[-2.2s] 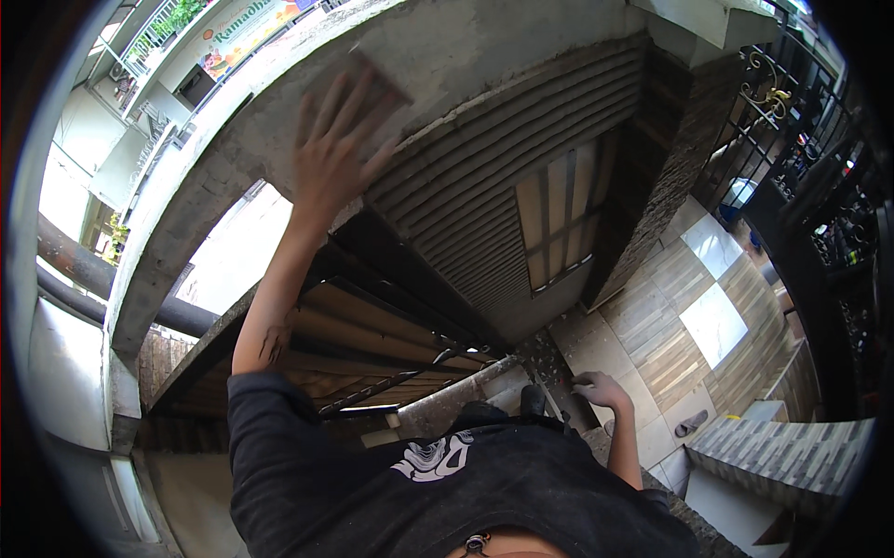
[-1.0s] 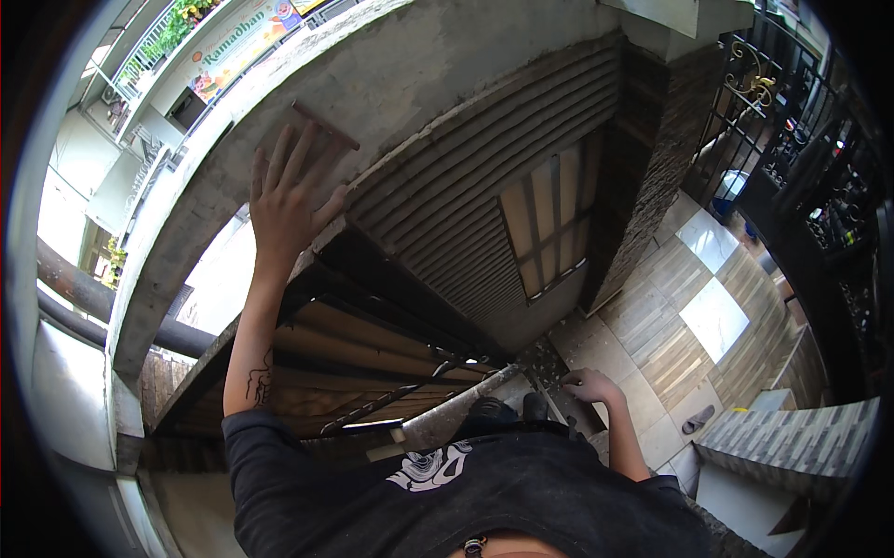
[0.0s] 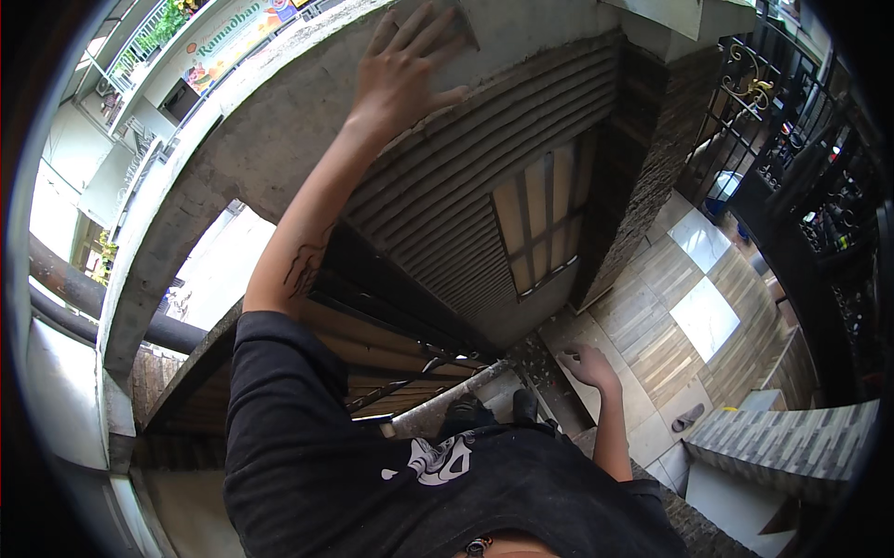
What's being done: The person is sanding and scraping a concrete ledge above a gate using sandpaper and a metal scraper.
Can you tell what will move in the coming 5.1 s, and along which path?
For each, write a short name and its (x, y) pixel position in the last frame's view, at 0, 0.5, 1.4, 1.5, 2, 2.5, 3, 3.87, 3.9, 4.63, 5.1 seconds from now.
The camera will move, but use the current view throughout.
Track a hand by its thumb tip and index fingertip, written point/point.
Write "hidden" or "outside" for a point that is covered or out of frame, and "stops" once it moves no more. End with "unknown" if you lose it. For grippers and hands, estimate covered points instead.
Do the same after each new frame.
folded brown sandpaper sheet: (446, 35) (365, 73) (436, 60) (389, 94) (464, 44) (324, 126) (268, 183) (358, 71) (388, 49) (311, 124) (300, 120)
left hand: (463, 83)/(470, 36) (384, 121)/(383, 80) (451, 117)/(439, 81) (409, 150)/(401, 113) (484, 106)/(463, 71) (354, 180)/(346, 133) (304, 226)/(287, 181) (389, 143)/(376, 82) (422, 118)/(409, 56) (340, 179)/(329, 133) (323, 173)/(311, 130)
right hand: (563, 359)/(564, 350) (564, 371)/(567, 361) (547, 334)/(547, 322) (556, 350)/(552, 340) (571, 355)/(570, 345) (587, 396)/(591, 387) (587, 397)/(592, 390) (586, 381)/(589, 373) (583, 373)/(587, 364) (544, 322)/(538, 311) (296, 163)/(294, 114)

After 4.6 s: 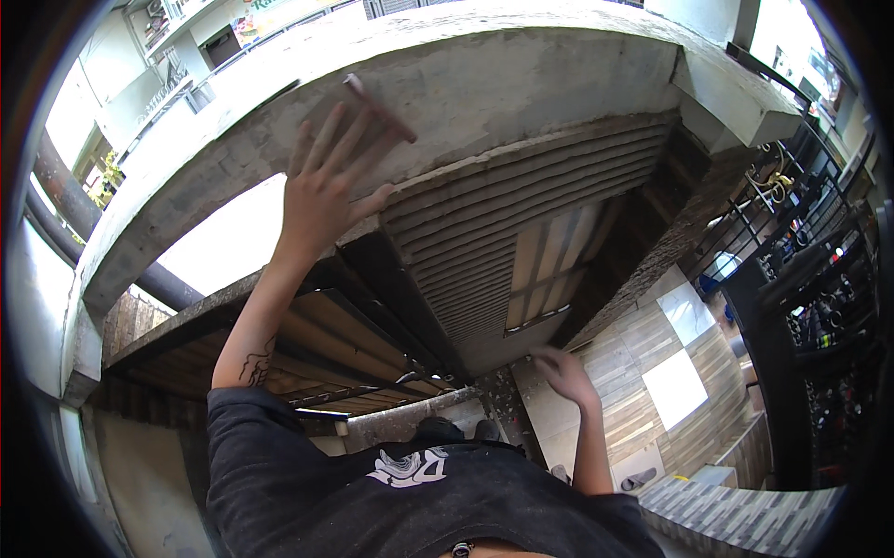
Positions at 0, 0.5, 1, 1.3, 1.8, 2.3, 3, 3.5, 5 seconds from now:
folded brown sandpaper sheet: (372, 120) (367, 113) (375, 100) (396, 98) (356, 128) (485, 82) (475, 68) (285, 250) (187, 339)
left hand: (385, 185)/(389, 135) (370, 174)/(374, 127) (375, 181)/(377, 140) (328, 208)/(329, 185) (218, 254)/(221, 247) (239, 244)/(245, 252) (222, 238)/(241, 253) (165, 293)/(183, 269) (179, 455)/(187, 441)
right hand: (537, 365)/(533, 353) (353, 158)/(364, 106) (360, 147)/(387, 102) (352, 114)/(406, 69) (312, 151)/(374, 106) (416, 56)/(502, 60) (445, 75)/(480, 60) (291, 267)/(286, 253) (200, 347)/(200, 346)

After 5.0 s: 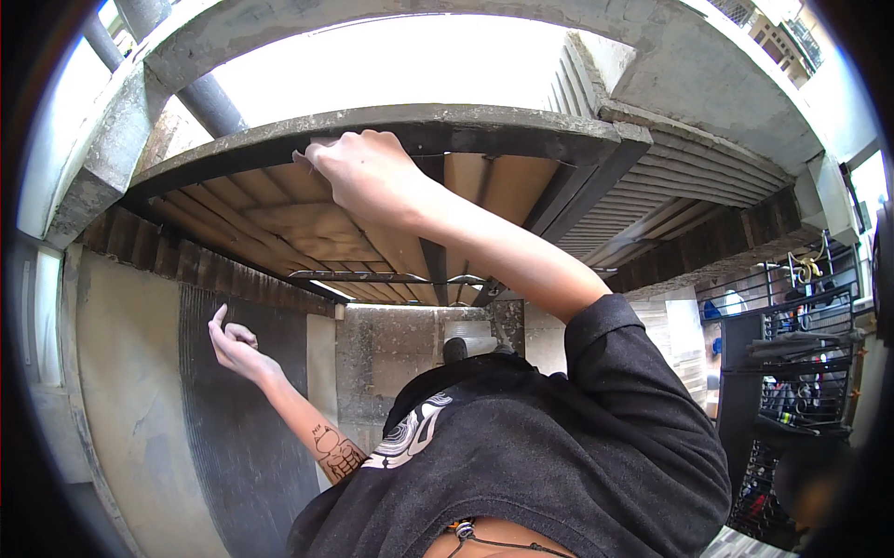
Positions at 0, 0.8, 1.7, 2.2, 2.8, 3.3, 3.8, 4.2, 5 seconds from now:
folded brown sandpaper sheet: (316, 152) (471, 137) (679, 69) (694, 45) (649, 77) (662, 79) (760, 101) (747, 103) (694, 86)
left hand: (209, 323)/(222, 304) (252, 211)/(279, 199) (457, 62)/(445, 67) (454, 68)/(439, 76) (457, 72)/(441, 80) (453, 71)/(438, 77) (455, 70)/(438, 78) (441, 74)/(425, 83) (418, 72)/(406, 81)
right hand: (336, 169)/(333, 168) (483, 164)/(453, 137) (650, 68)/(670, 45) (621, 36)/(691, 22) (586, 80)/(652, 56) (654, 77)/(688, 60) (761, 76)/(770, 79) (740, 81)/(766, 95) (670, 89)/(679, 68)

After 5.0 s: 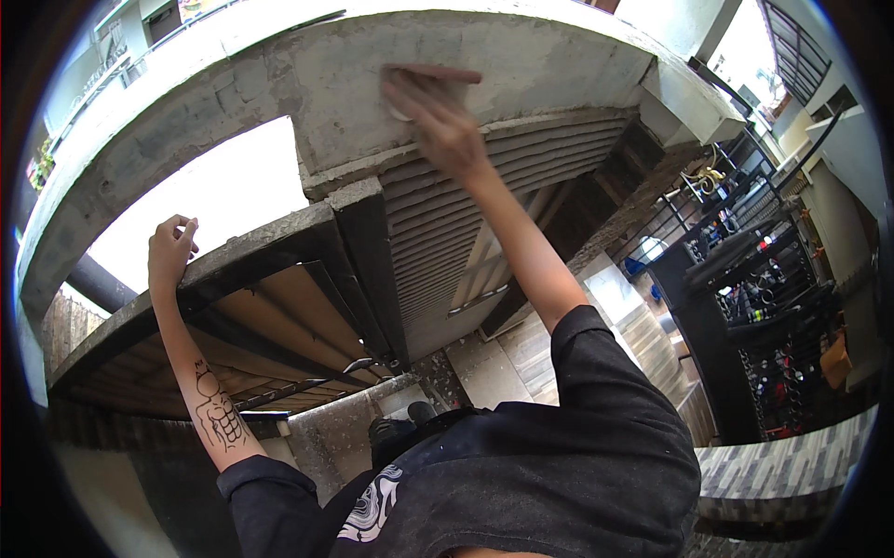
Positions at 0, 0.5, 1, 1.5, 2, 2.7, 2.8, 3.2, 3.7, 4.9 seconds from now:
folded brown sandpaper sheet: (426, 91) (524, 69) (510, 68) (575, 74) (491, 64) (506, 56) (576, 66) (571, 62) (511, 55) (469, 59)
right hand: (403, 112)/(395, 84) (476, 75)/(484, 54) (494, 70)/(514, 48) (553, 70)/(570, 50) (501, 78)/(513, 50) (510, 76)/(525, 52) (527, 73)/(536, 51) (542, 74)/(554, 52) (491, 75)/(500, 55) (485, 85)/(479, 53)

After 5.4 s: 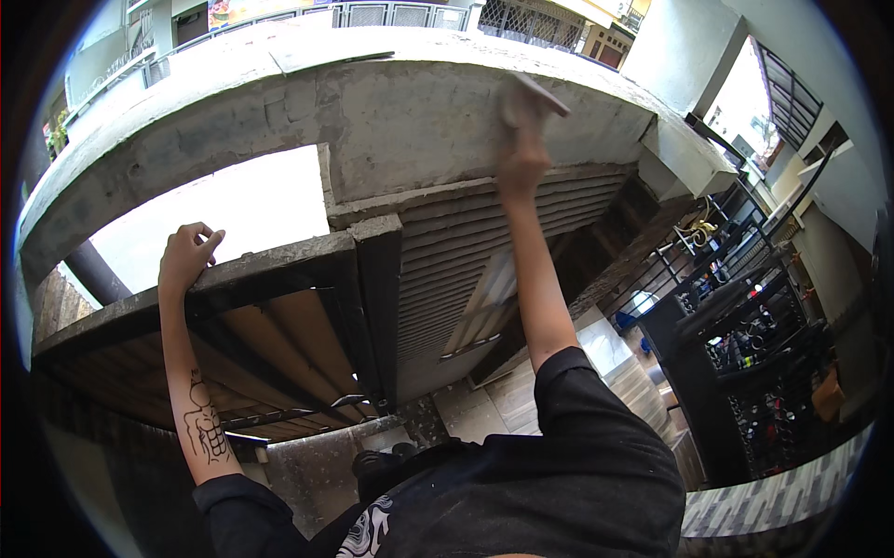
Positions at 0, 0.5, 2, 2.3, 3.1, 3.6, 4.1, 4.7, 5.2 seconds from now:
folded brown sandpaper sheet: (531, 102) (542, 104) (514, 107) (513, 112) (569, 124) (549, 102) (531, 99) (534, 127) (526, 121)
right hand: (505, 134)/(503, 103) (524, 134)/(533, 96) (515, 116)/(526, 110) (515, 117)/(523, 115) (526, 135)/(547, 119) (520, 115)/(544, 87) (503, 124)/(514, 113) (511, 130)/(513, 134) (505, 132)/(507, 133)

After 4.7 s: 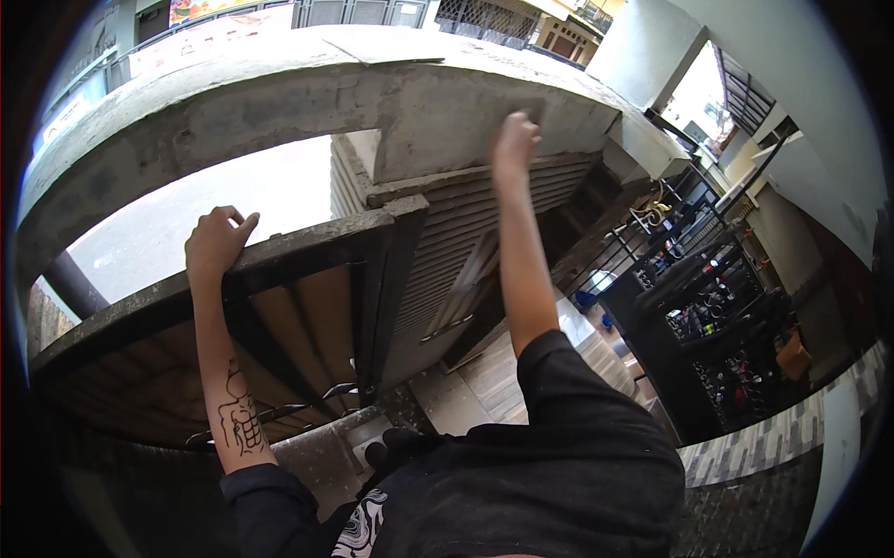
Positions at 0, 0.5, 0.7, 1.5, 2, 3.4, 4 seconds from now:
folded brown sandpaper sheet: (529, 120) (523, 114) (554, 112) (500, 120) (540, 122) (544, 114) (442, 125)
right hand: (511, 122)/(511, 125) (505, 123)/(505, 124) (528, 114)/(530, 117) (478, 138)/(489, 128) (516, 133)/(542, 113) (510, 128)/(528, 104) (408, 157)/(429, 115)

